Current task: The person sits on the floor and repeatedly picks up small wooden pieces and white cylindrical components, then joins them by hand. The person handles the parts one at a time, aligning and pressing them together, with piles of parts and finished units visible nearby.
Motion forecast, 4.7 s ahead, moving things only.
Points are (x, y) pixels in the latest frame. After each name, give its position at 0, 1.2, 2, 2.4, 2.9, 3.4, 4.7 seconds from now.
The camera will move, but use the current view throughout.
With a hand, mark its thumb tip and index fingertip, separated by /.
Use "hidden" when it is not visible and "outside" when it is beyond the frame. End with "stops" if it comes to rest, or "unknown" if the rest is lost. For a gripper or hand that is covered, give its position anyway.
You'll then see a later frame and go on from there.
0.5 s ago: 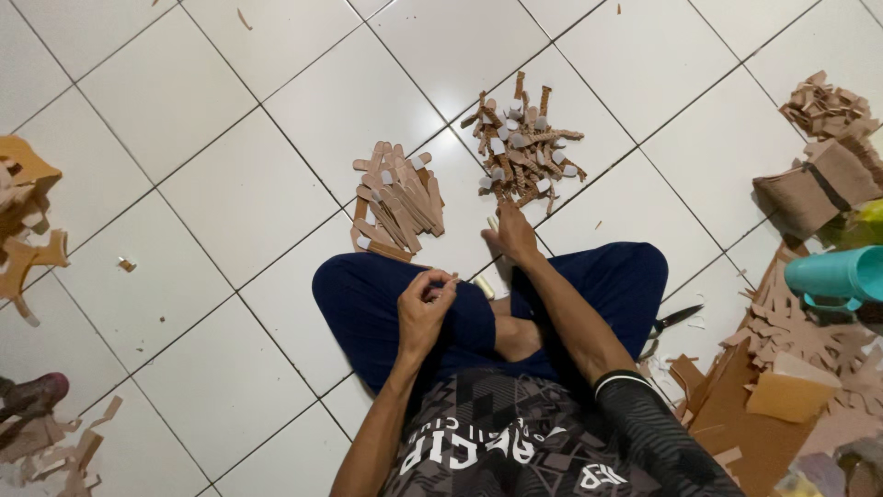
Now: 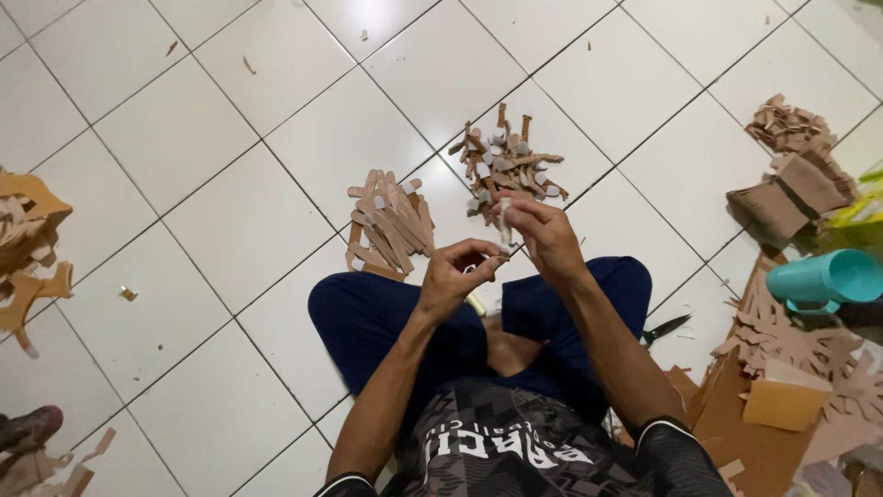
white thread spool: (505, 221) (524, 282) (540, 278) (540, 300) (541, 270) (538, 260) (526, 265)
small tan strip: (501, 257) (457, 240) (509, 281) (508, 278) (529, 296) (510, 268) (507, 263)
left hand: (496, 263)/(498, 255) (453, 241)/(460, 241) (504, 286)/(504, 280) (502, 283)/(502, 274) (523, 300)/(521, 291) (506, 284)/(508, 275) (505, 265)/(488, 223)
right hand: (512, 208)/(494, 204) (500, 279)/(497, 274) (517, 278)/(515, 266) (520, 308)/(513, 298) (525, 281)/(521, 272) (515, 264)/(508, 251) (515, 271)/(521, 254)

